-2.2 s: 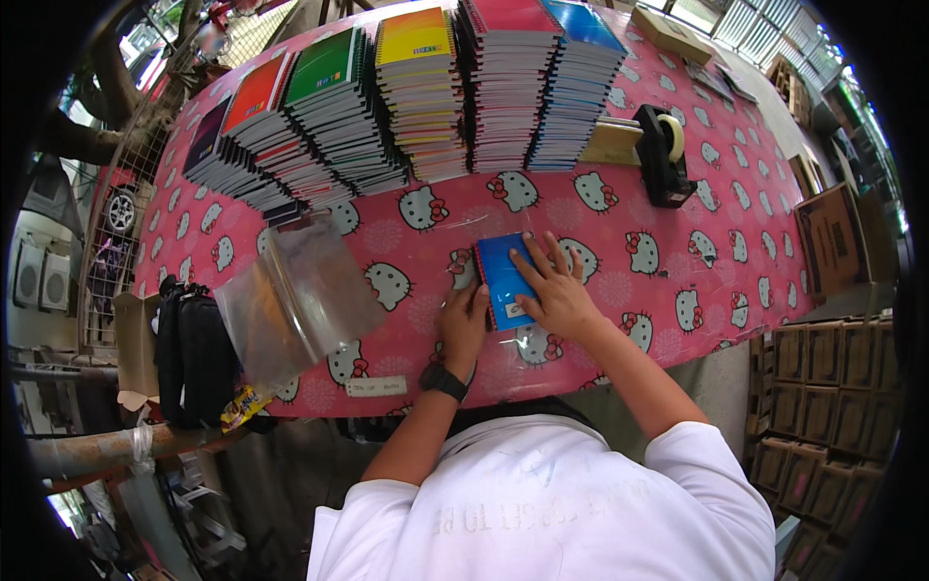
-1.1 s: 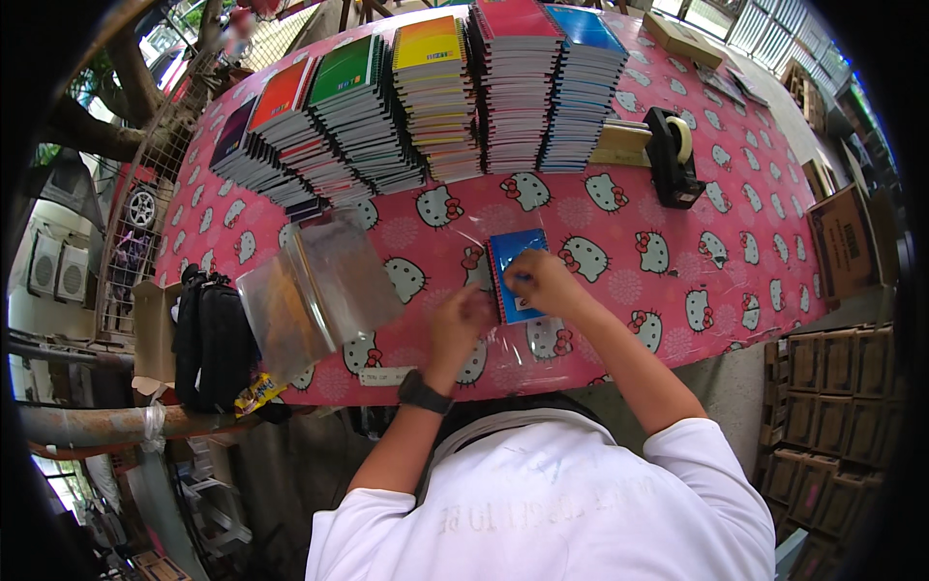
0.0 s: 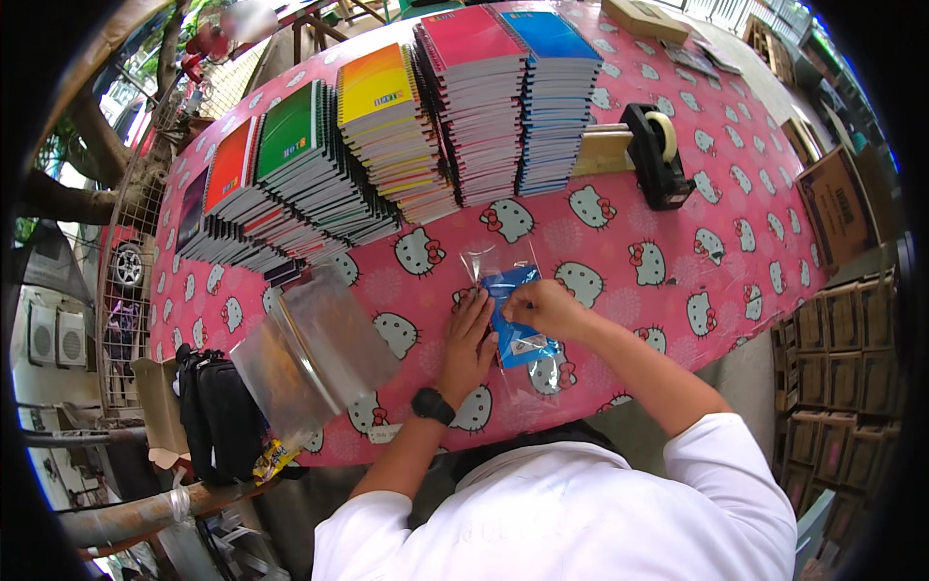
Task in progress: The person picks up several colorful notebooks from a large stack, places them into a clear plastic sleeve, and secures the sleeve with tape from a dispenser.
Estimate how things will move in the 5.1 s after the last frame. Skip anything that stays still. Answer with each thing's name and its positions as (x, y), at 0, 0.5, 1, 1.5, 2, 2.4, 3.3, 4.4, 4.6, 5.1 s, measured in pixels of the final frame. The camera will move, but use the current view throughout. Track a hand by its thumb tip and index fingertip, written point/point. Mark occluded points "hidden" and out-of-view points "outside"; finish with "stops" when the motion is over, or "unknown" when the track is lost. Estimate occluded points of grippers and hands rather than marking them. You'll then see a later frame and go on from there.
bundle of spiral notebooks with blue top cover: (518, 315) (517, 322) (513, 317) (519, 318) (518, 314) (524, 332) (531, 336) (531, 348) stops
clear plastic wrapping sheet: (518, 322) (519, 330) (513, 325) (519, 325) (521, 332) (527, 340) (534, 346) (535, 361) stops
left hand: (496, 332)/(494, 302) (506, 334)/(494, 293) (515, 339)/(508, 293) (518, 336)/(511, 291) (519, 337)/(506, 283) (521, 360)/(494, 328) (504, 289)/(505, 286) (501, 303)/(504, 302) (499, 305)/(498, 304) (503, 322)/(496, 308)
right hand: (513, 318)/(508, 315) (522, 360)/(514, 283) (654, 198)/(668, 179) (683, 197)/(692, 191) (532, 316)/(550, 281) (547, 341)/(556, 309) (535, 277)/(535, 270) (526, 287)/(525, 285) (510, 317)/(509, 306) (507, 290)/(507, 281)

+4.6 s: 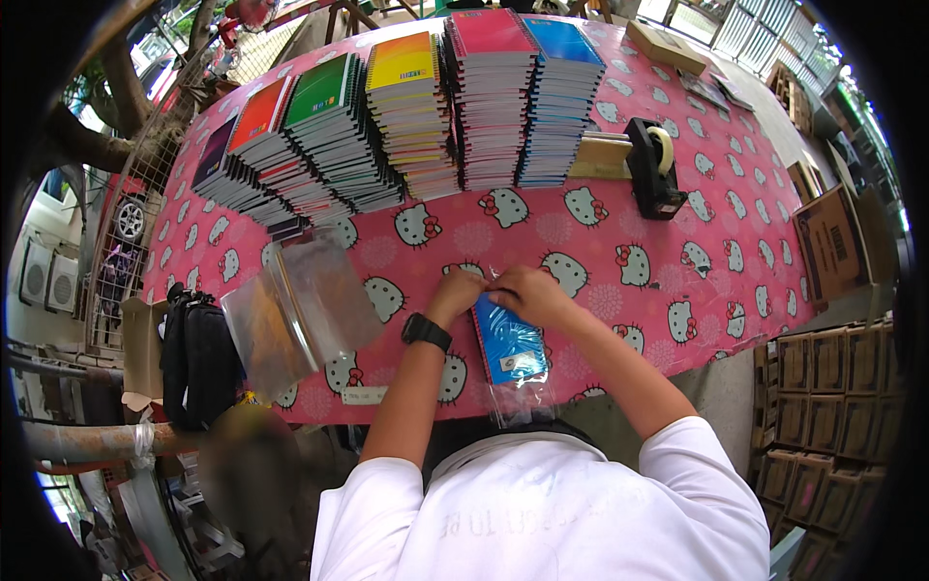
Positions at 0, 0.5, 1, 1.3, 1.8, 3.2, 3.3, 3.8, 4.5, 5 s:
bundle of spiral notebooks with blue top cover: (511, 337) (511, 335) (509, 342) (510, 342) (507, 336) (517, 337) (519, 337) (511, 335) (485, 267) (488, 286)
clear plastic wrapping sheet: (512, 349) (513, 349) (511, 354) (511, 354) (508, 348) (519, 351) (521, 351) (513, 349) (484, 257) (489, 277)
left hand: (486, 286)/(486, 287) (487, 297)/(483, 285) (488, 302)/(480, 295) (486, 303)/(480, 294) (489, 310)/(486, 294) (499, 307)/(497, 289) (500, 306)/(498, 288) (485, 337)/(481, 302) (503, 305)/(485, 258) (471, 290)/(450, 247)
right hand: (495, 293)/(495, 284) (496, 270)/(497, 263) (494, 300)/(497, 291) (494, 296)/(492, 289) (599, 240)/(599, 224) (514, 278)/(523, 281) (515, 280)/(526, 280) (531, 350)/(541, 316) (503, 305)/(513, 244) (515, 314)/(527, 248)

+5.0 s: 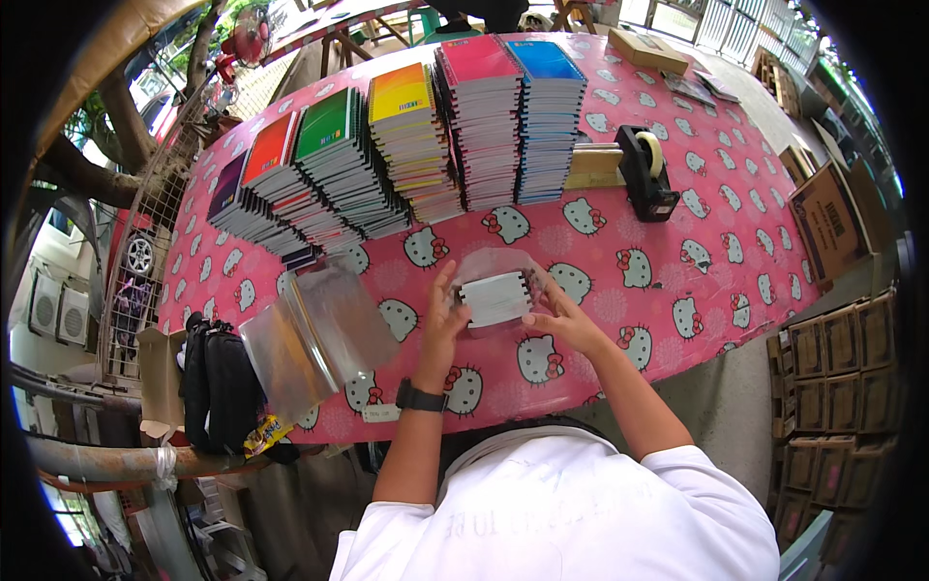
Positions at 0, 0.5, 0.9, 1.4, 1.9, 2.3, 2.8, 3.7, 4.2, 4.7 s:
bundle of spiral notebooks with blue top cover: (493, 299) (533, 254) (515, 250) (655, 201) (607, 217) (608, 240) (585, 214) (124, 366) (494, 321) (425, 319)
clear plastic wrapping sheet: (493, 290) (529, 243) (513, 244) (652, 195) (606, 213) (605, 234) (583, 210) (122, 358) (492, 307) (425, 319)
left hand: (477, 303)/(454, 266) (468, 317)/(454, 295) (479, 336)/(479, 314) (427, 328)/(423, 304) (467, 352)/(495, 306) (460, 344)/(486, 311) (468, 347)/(496, 307) (484, 354)/(492, 293) (497, 325)/(463, 264) (489, 312)/(485, 294)
right hand: (521, 324)/(527, 261) (544, 327)/(522, 293) (543, 329)/(516, 299) (538, 330)/(506, 312) (536, 353)/(490, 322) (543, 234)/(541, 229) (664, 183)/(666, 190) (540, 296)/(553, 274) (503, 267)/(496, 244) (501, 327)/(507, 297)

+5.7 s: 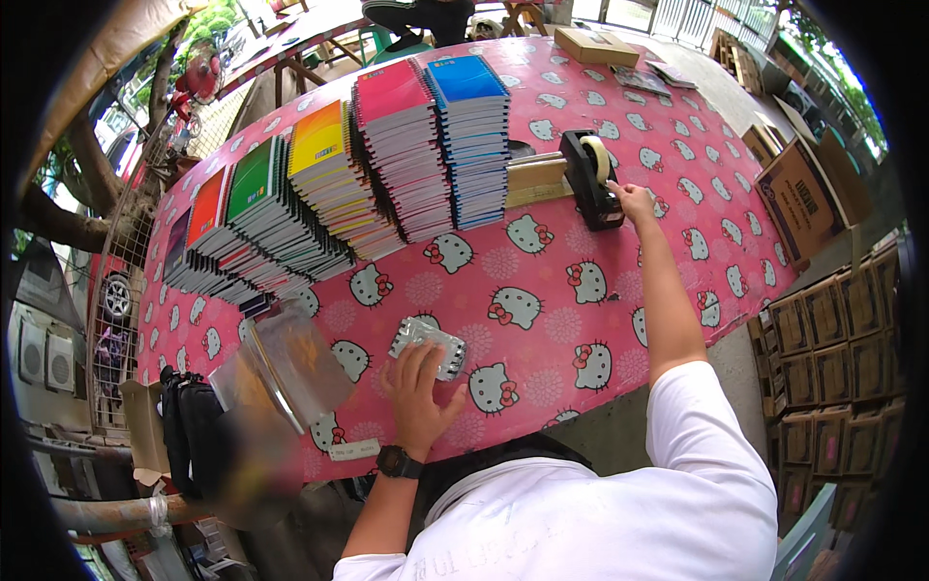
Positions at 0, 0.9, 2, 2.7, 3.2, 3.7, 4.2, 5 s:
bundle of spiral notebooks with blue top cover: (428, 349) (437, 341) (603, 329) (767, 226) stops
clear plastic wrapping sheet: (428, 349) (233, 481) (708, 350) (853, 261) hidden hidden hidden hidden
clear plastic wrapping sheet: (285, 367) (285, 367) (285, 367) (285, 367) (285, 367) (281, 383) (274, 386) (274, 396)
left hand: (461, 388)/(442, 348) (466, 384)/(453, 332) (535, 341)/(514, 299) outside (558, 453)/(551, 434) (284, 436)/(283, 430) (329, 416)/(328, 413) (238, 472)/(236, 469)
right hand: (615, 186)/(620, 189) (439, 332)/(461, 306) (633, 319)/(628, 305) (676, 307)/(695, 299) (491, 329)/(488, 320) (334, 394)/(332, 387) (334, 388)/(333, 382) (292, 440)/(293, 430)

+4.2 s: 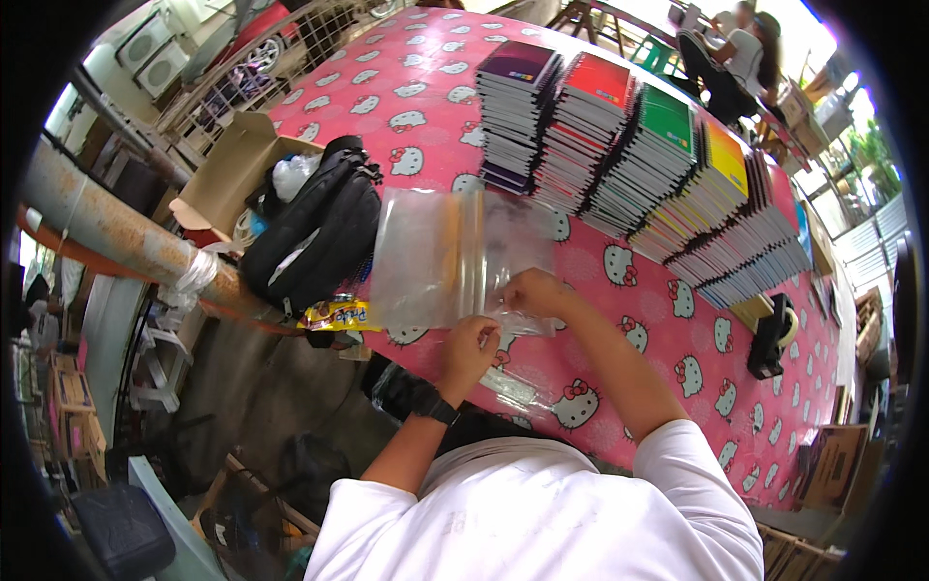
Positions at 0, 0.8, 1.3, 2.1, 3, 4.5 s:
clear plastic wrapping sheet: (464, 261) (456, 268) (460, 264) (473, 275) (598, 355) (593, 353)
purple spiral notebook: (517, 61) (517, 61) (517, 61) (517, 61) (517, 61) (470, 230)
left hand: (500, 335)/(497, 330) (344, 308)/(342, 302) (360, 301)/(353, 295) (384, 282)/(376, 295) (574, 305)/(570, 307) (478, 217)/(466, 198)
right hand: (511, 311)/(512, 305) (413, 317)/(423, 310) (416, 304)/(421, 299) (593, 248)/(586, 240) (636, 382)/(653, 352) (528, 117)/(541, 88)

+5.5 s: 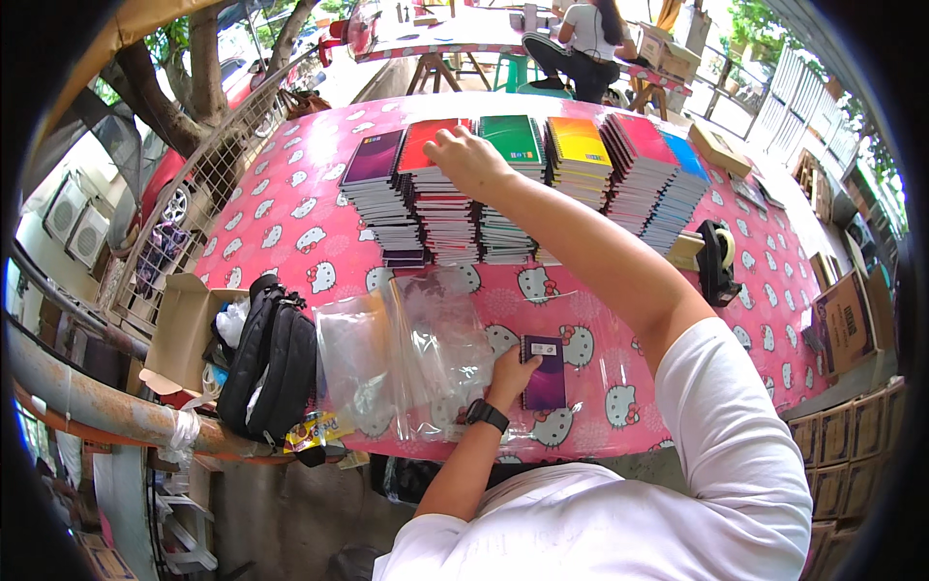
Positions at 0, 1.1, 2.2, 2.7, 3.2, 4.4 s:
purple spiral notebook: (543, 372) (534, 388) (536, 393) (540, 394) (533, 394) (531, 397)
red-orange spiral notebook: (434, 144) (544, 354) (540, 358) (530, 358) (523, 359) (521, 360)
green spiral notebook: (511, 138) (511, 138) (585, 341) (557, 359) (549, 361) (547, 361)
yellow spiral notebook: (578, 141) (578, 141) (578, 141) (578, 141) (573, 142) (599, 321)
right hand: (442, 165)/(434, 153) (558, 213)/(560, 203) (599, 305)/(592, 303) (571, 371)/(560, 359) (575, 159)/(590, 153) (603, 347)/(611, 326)

